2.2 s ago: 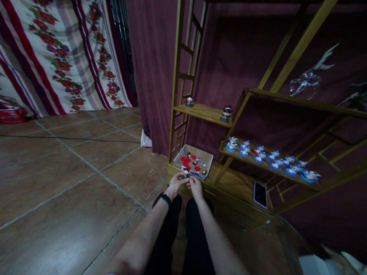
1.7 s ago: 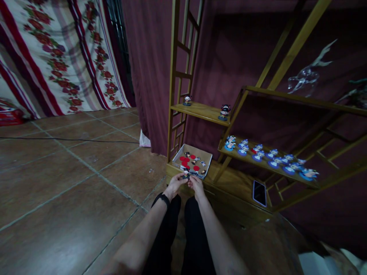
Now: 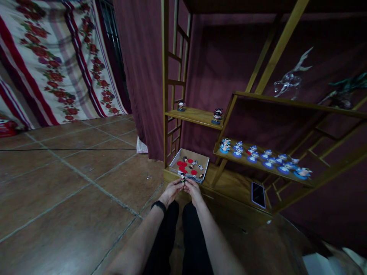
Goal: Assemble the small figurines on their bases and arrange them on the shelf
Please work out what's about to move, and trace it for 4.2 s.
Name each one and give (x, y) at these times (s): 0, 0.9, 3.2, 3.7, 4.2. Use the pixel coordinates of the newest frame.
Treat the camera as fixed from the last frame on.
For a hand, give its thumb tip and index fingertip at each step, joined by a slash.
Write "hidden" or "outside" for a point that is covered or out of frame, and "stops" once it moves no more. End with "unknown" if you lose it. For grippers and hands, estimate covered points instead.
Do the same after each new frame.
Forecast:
black-haired figurine on dark round base: (183, 178) (179, 181) (175, 106) stops
left hand: (185, 184)/(185, 180) (184, 187)/(182, 182) (179, 113)/(173, 108) (178, 113)/(171, 104) (177, 113)/(171, 105)

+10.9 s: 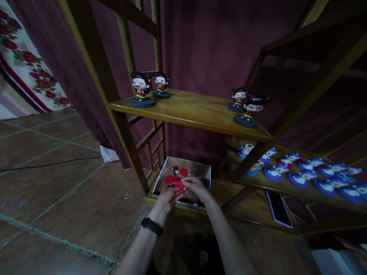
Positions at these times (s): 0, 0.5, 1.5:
red round base: (179, 186) (176, 181) (172, 180)
left hand: (180, 188)/(179, 182) (176, 187)/(175, 180) (171, 183)/(169, 178)
right hand: (185, 181)/(183, 181) (201, 182)/(198, 175) (192, 177)/(194, 173)

